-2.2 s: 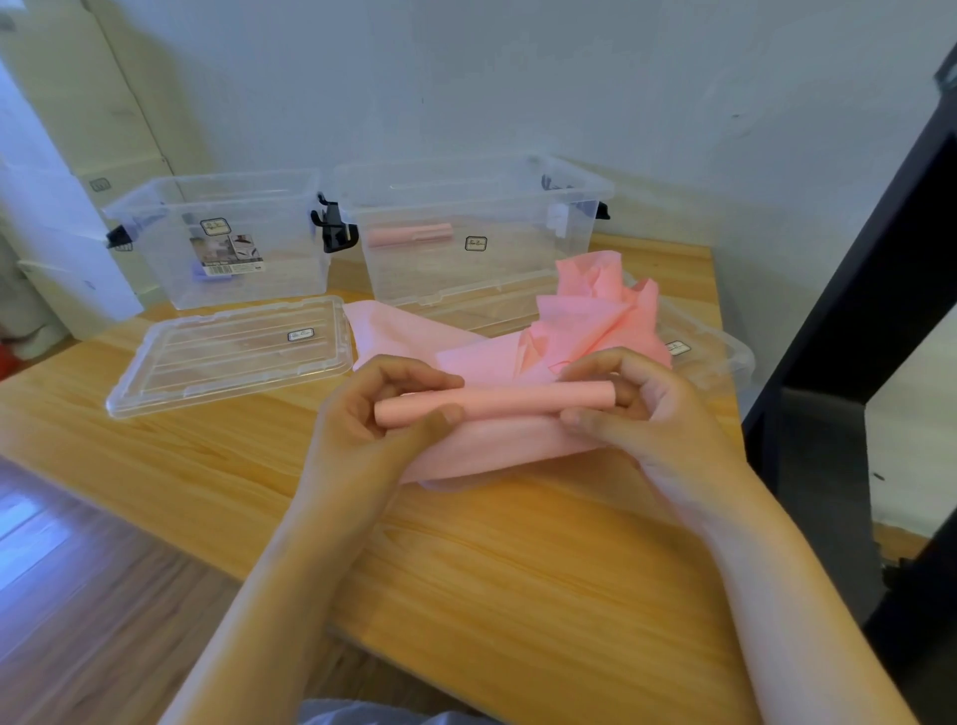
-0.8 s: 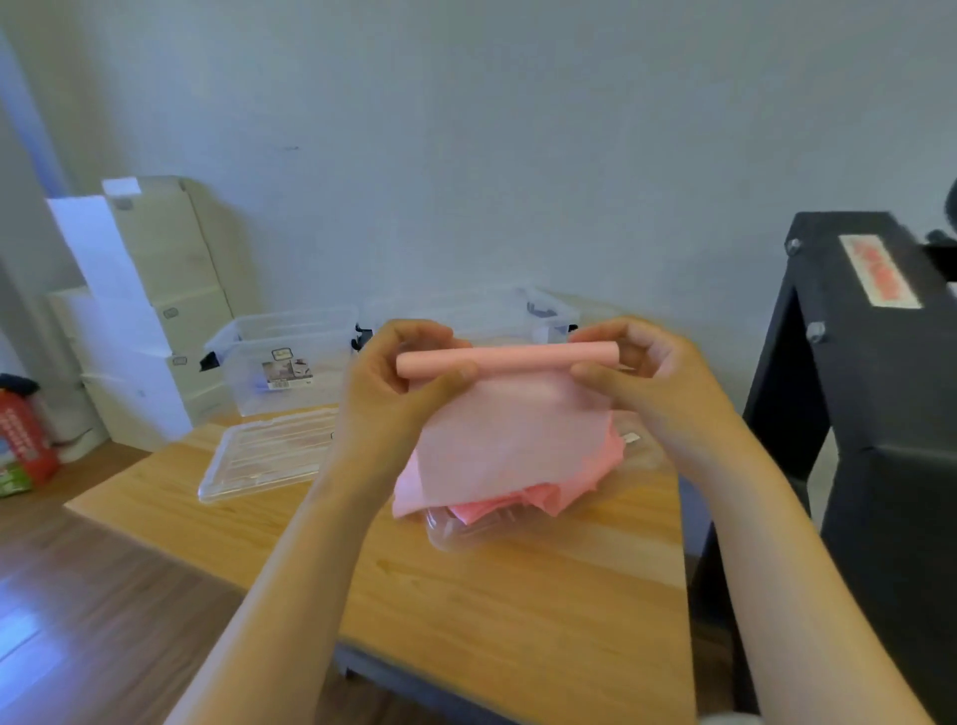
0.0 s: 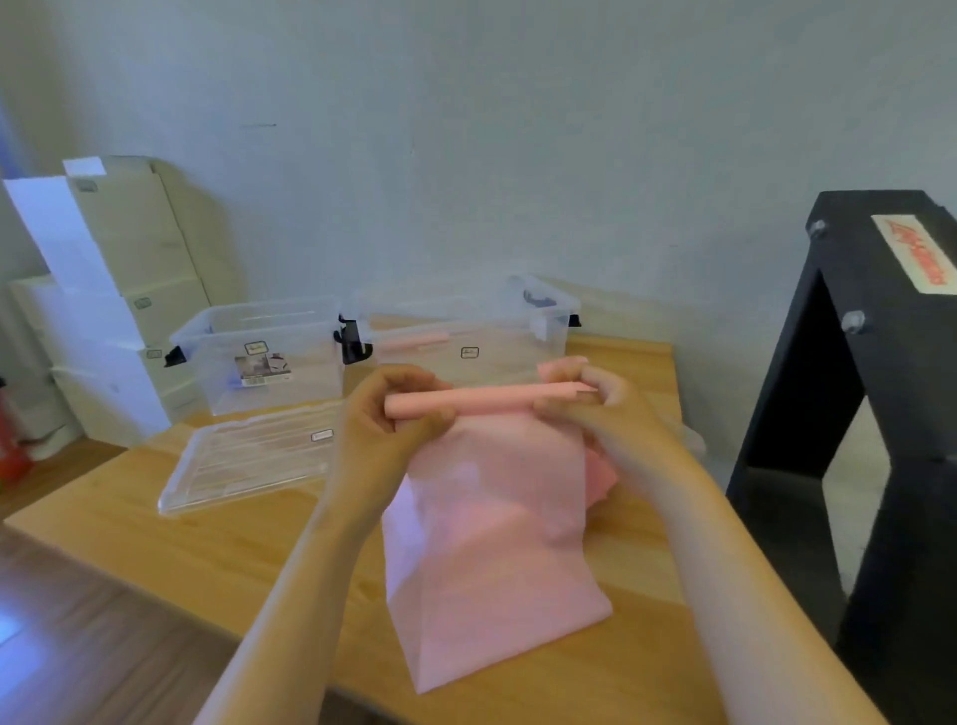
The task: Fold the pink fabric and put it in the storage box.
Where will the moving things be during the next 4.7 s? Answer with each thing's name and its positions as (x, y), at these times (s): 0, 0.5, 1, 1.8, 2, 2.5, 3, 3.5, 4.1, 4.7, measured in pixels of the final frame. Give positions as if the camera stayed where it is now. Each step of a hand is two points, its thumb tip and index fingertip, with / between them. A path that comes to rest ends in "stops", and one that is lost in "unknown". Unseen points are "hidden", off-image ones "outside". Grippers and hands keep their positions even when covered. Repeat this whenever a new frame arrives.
long pink fabric strip: (493, 486) (497, 525) (496, 522) (491, 519) (489, 518) (490, 528) (487, 531) (490, 526) (488, 515) (494, 503)
left hand: (456, 416)/(433, 382) (463, 443)/(451, 427) (456, 437)/(446, 426) (457, 443)/(442, 435) (454, 445)/(439, 433) (452, 447)/(439, 414) (458, 462)/(438, 426) (465, 472)/(447, 439) (458, 455)/(437, 426) (432, 439)/(409, 427)
right hand: (529, 402)/(539, 384) (534, 438)/(541, 410) (549, 428)/(557, 422) (548, 434)/(549, 425) (545, 435)/(545, 427) (526, 450)/(535, 431) (524, 444)/(527, 431) (519, 440)/(523, 423) (537, 431)/(537, 402) (546, 420)/(544, 411)

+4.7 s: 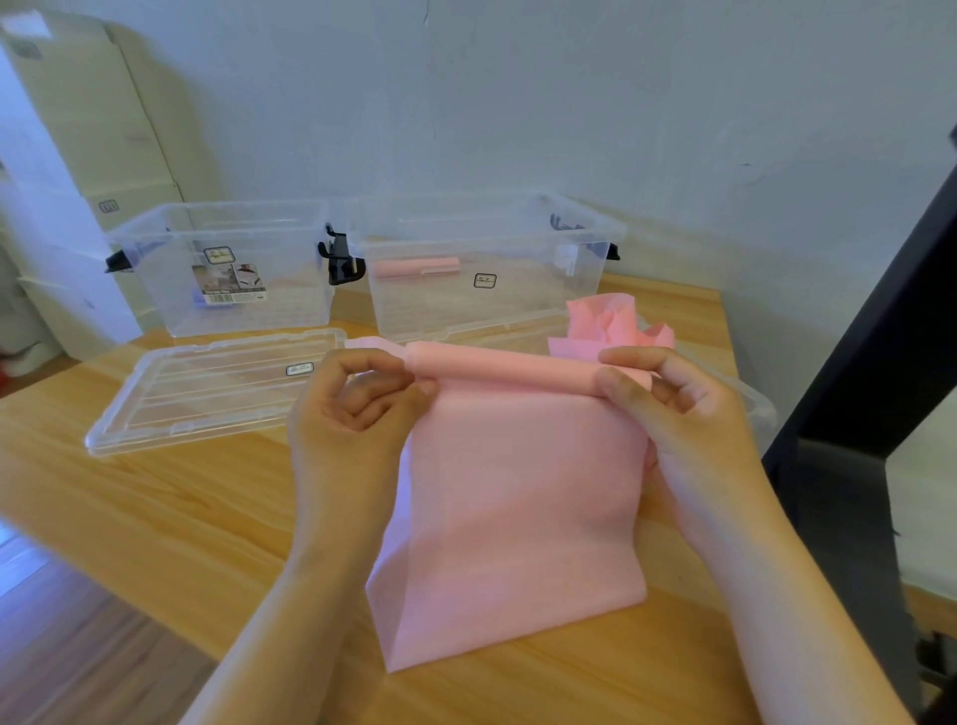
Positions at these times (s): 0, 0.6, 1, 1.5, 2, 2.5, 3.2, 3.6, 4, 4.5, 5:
left hand: (437, 385)/(406, 367) (411, 389)/(431, 361) (414, 384)/(423, 361) (430, 372)/(423, 376) (395, 363)/(405, 367) (393, 355)/(400, 349) (404, 369)/(433, 349) (413, 397)/(417, 352) (432, 397)/(419, 358) (449, 405)/(473, 380) (492, 433)/(468, 389)
right hand: (597, 370)/(595, 358) (587, 385)/(590, 368) (592, 397)/(589, 369) (591, 386)/(589, 369) (563, 428)/(574, 364) (590, 400)/(580, 365) (588, 403)/(600, 364) (574, 403)/(587, 371) (594, 395)/(587, 375) (598, 412)/(604, 384) (574, 421)/(587, 369)

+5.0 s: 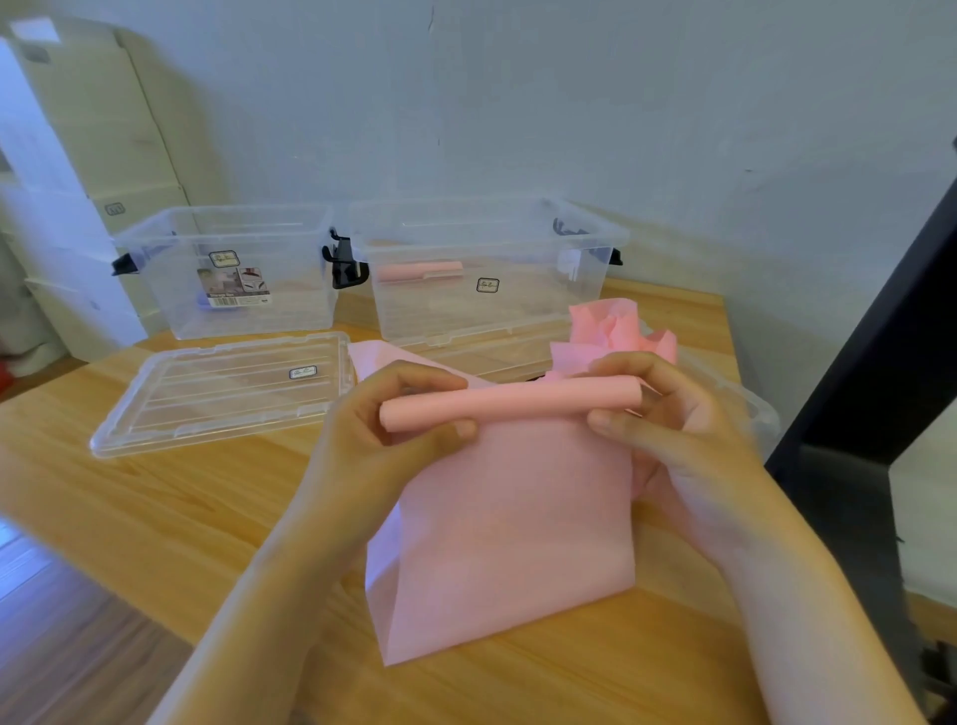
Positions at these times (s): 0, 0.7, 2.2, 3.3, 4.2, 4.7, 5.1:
long pink fabric strip: (511, 478) (497, 472) (494, 454) (492, 457) (497, 441) (502, 436) (489, 423)
left hand: (494, 439)/(471, 395) (465, 422)/(451, 396) (461, 383)/(439, 389) (458, 402)/(451, 401) (476, 419)/(454, 386) (475, 428)/(451, 384) (463, 398)/(433, 369)
right hand: (576, 428)/(590, 376) (586, 415)/(583, 374) (586, 405)/(592, 381) (564, 429)/(577, 405) (554, 434)/(570, 388) (572, 409)/(576, 378) (580, 399)/(603, 376)

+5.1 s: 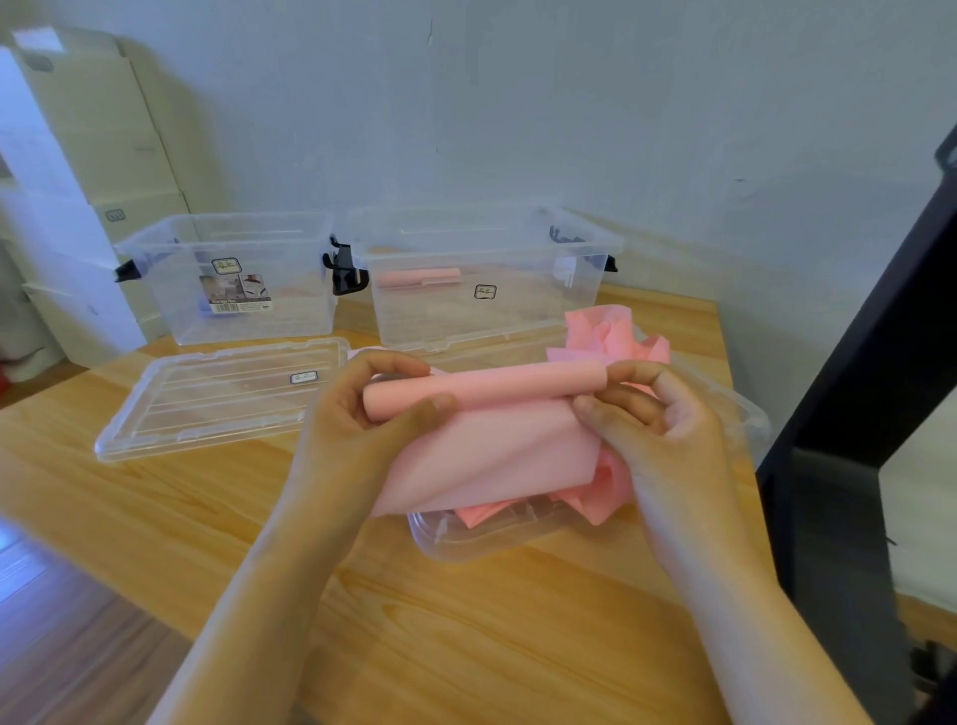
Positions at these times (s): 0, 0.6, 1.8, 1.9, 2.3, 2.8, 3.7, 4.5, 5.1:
long pink fabric strip: (487, 426) (472, 430) (484, 436) (486, 436) (483, 430) (484, 424) (562, 493) (524, 446) (513, 494)
left hand: (463, 402)/(433, 374) (435, 401)/(408, 380) (454, 417)/(405, 392) (452, 412)/(406, 392) (433, 394)/(425, 389) (452, 417)/(430, 383) (501, 232)/(445, 143) (421, 244)/(397, 210) (457, 382)/(437, 364)
right hand: (575, 403)/(597, 381) (564, 408)/(562, 387) (537, 432)/(541, 389) (550, 424)/(545, 388) (543, 427)/(570, 391) (555, 422)/(561, 400) (731, 289)/(804, 228) (646, 258)/(663, 217) (573, 377)/(581, 360)

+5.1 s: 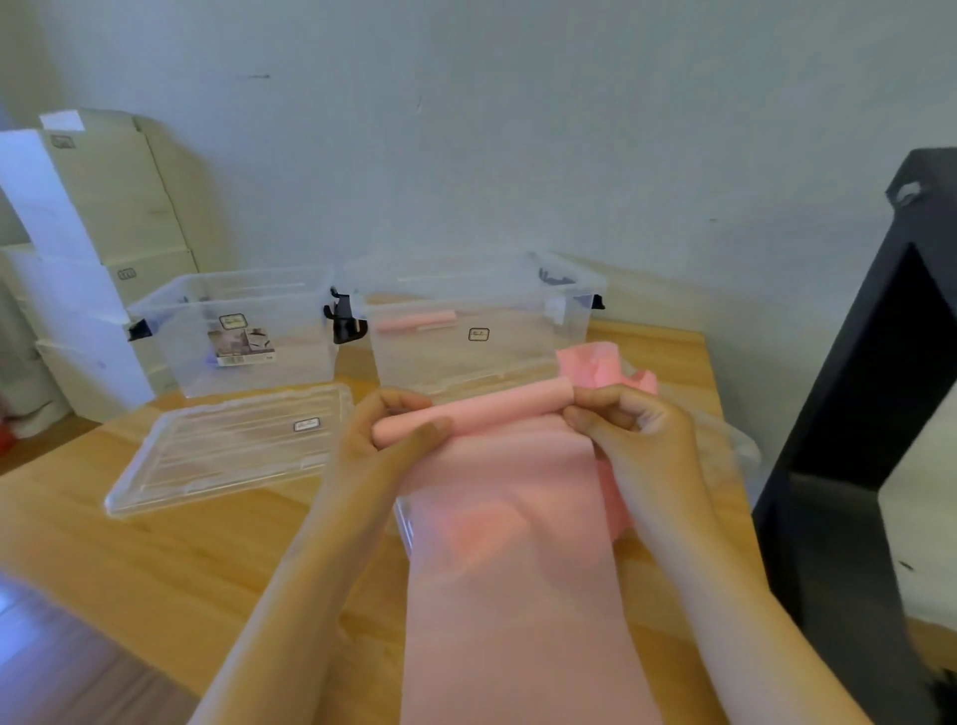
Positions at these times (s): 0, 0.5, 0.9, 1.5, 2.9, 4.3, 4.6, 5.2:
long pink fabric strip: (508, 531) (507, 548) (503, 524) (504, 548) (493, 549) (486, 552) (489, 546) (494, 533)
left hand: (450, 425)/(432, 408) (436, 450)/(422, 437) (454, 447)/(428, 426) (469, 471)/(447, 443) (459, 460)/(448, 424) (460, 470)/(439, 431) (457, 451)/(446, 426) (461, 457)/(445, 427)
right hand: (561, 415)/(566, 399) (556, 445)/(556, 430) (577, 411)/(570, 389) (532, 459)/(531, 439) (535, 471)/(552, 442) (540, 445)/(535, 427) (535, 461)/(545, 430) (537, 455)/(545, 426)

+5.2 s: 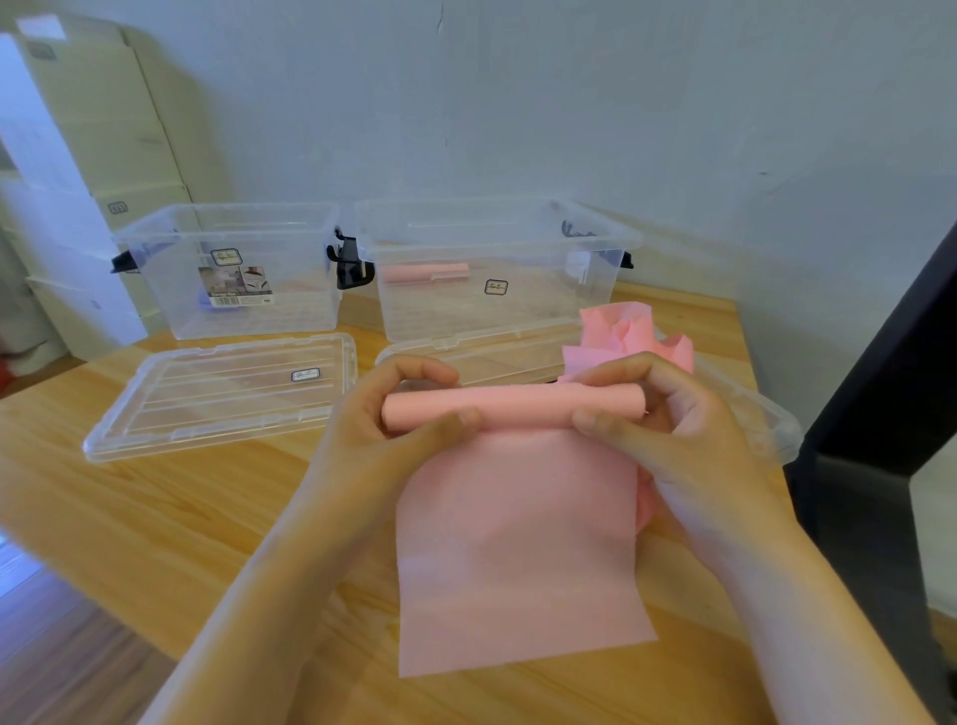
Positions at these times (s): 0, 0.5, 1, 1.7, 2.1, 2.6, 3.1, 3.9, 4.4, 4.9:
long pink fabric strip: (517, 508) (521, 489) (516, 480) (518, 443) (519, 441) (514, 422) (518, 416) (506, 392) (492, 394) (497, 399)
left hand: (483, 420)/(464, 384) (492, 438)/(465, 388) (491, 447)/(472, 394) (481, 418)/(465, 386) (490, 440)/(462, 397) (489, 442)/(464, 393) (493, 436)/(466, 393) (491, 411)/(455, 382) (469, 434)/(449, 383) (476, 433)/(454, 394)
right hand: (570, 422)/(582, 389) (579, 415)/(578, 388) (573, 424)/(576, 394) (572, 436)/(583, 397) (585, 412)/(569, 397) (559, 442)/(571, 397) (572, 436)/(582, 387) (603, 386)/(613, 372) (598, 389)/(599, 385) (599, 383)/(615, 396)

